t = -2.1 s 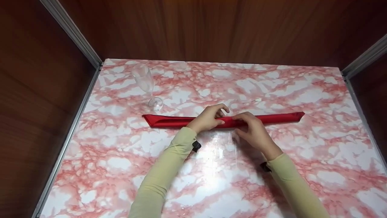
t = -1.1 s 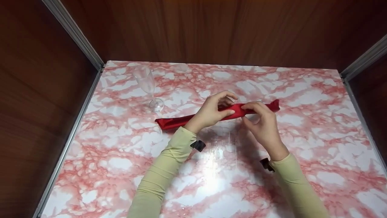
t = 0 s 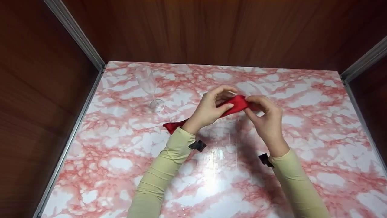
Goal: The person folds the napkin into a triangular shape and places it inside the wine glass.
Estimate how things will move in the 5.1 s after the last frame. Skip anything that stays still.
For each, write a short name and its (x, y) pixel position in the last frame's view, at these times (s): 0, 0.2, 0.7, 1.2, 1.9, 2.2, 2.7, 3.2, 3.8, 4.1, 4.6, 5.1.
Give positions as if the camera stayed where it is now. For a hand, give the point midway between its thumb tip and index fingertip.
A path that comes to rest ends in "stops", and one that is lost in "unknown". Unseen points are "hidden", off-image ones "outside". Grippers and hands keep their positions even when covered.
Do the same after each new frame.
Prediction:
red satin napkin: (237, 104) (237, 104) (231, 111) (231, 116) (235, 117) (233, 115) (233, 113) (237, 110) (238, 111) (235, 111) (233, 116) (234, 112)
left hand: (239, 96) (240, 95) (236, 99) (237, 95) (244, 94) (242, 92) (241, 90) (243, 87) (241, 93) (239, 91) (240, 92) (240, 107)
right hand: (248, 102) (248, 100) (249, 96) (249, 90) (252, 87) (250, 88) (251, 90) (251, 86) (250, 87) stops

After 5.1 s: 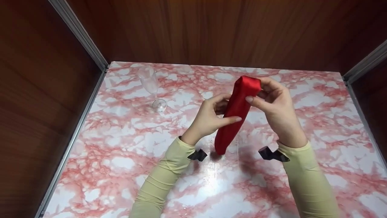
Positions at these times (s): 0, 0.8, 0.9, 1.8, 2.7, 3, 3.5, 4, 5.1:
red satin napkin: (236, 111) (242, 110) (241, 112) (234, 122) (234, 119) (237, 115) (239, 113) (232, 118) (227, 119)
left hand: (242, 107) (234, 132) (234, 133) (243, 95) (236, 99) (222, 108) (226, 109) stops
right hand: (251, 89) (260, 86) (260, 86) (250, 97) (246, 102) (250, 100) (250, 105) (242, 117) (240, 116)

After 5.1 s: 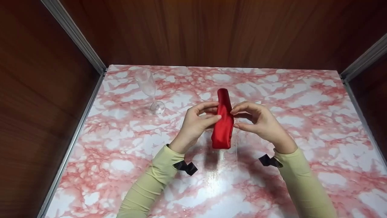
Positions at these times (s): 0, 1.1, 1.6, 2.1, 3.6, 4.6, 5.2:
red satin napkin: (224, 120) (227, 111) (231, 110) (233, 109) (231, 110) (233, 112) (237, 111)
left hand: (223, 109) (224, 109) (229, 113) (226, 103) (228, 102) (225, 110) (205, 120)
right hand: (237, 117) (239, 106) (239, 108) (239, 109) (237, 113) (240, 112) (243, 112)

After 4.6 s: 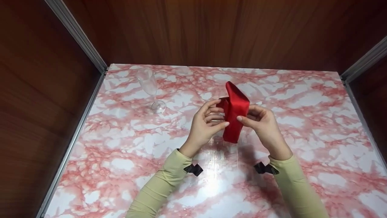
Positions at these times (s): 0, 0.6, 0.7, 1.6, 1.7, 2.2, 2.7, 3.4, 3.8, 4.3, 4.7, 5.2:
red satin napkin: (235, 111) (238, 111) (238, 111) (237, 111) (237, 110) (236, 111) (236, 111) (235, 112) (235, 112) (236, 112) (238, 111) (243, 108)
clear wine glass: (150, 88) (150, 88) (150, 88) (150, 88) (150, 88) (150, 88) (150, 88) (150, 88) (151, 88) (157, 91) (165, 95) (182, 104)
left hand: (227, 110) (206, 119) (201, 118) (163, 110) (162, 108) (158, 98) (157, 94) (157, 90) (157, 89) (163, 91) (170, 96) (186, 104)
right hand: (241, 112) (244, 112) (245, 112) (243, 112) (243, 112) (243, 112) (243, 112) (242, 112) (242, 113) (243, 113) (244, 111) (249, 109)

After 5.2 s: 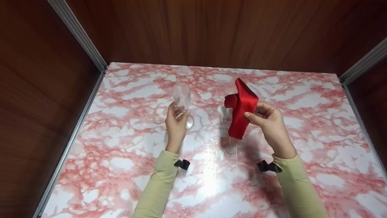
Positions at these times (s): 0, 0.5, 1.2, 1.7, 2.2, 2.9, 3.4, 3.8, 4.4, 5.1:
red satin napkin: (243, 108) (247, 104) (254, 96) (255, 94) (255, 92) (256, 88) (256, 80) (259, 72) (259, 62) (244, 69)
clear wine glass: (183, 103) (205, 112) (228, 119) (231, 119) stops
left hand: (187, 104) (207, 112) (230, 121) (232, 119) (231, 117) (224, 107) (228, 87) (238, 79) (247, 75) (239, 76)
right hand: (250, 109) (254, 106) (260, 98) (261, 95) (261, 93) (262, 88) (264, 77) (267, 68) (268, 57) (253, 64)

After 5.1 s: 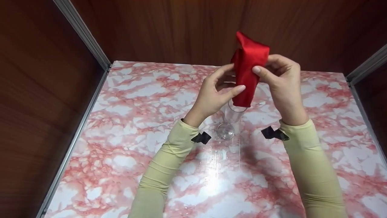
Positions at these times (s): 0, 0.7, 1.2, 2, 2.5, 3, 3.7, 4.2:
red satin napkin: (249, 68) (246, 73) (244, 78) (245, 84) (244, 86) (245, 81) (243, 87) (244, 86)
left hand: (243, 75) (242, 77) (240, 81) (242, 89) (242, 88) (242, 77) (240, 87) (243, 87)
right hand: (258, 63) (256, 73) (250, 87) (250, 92) (253, 85) (252, 86) (249, 93) (254, 87)

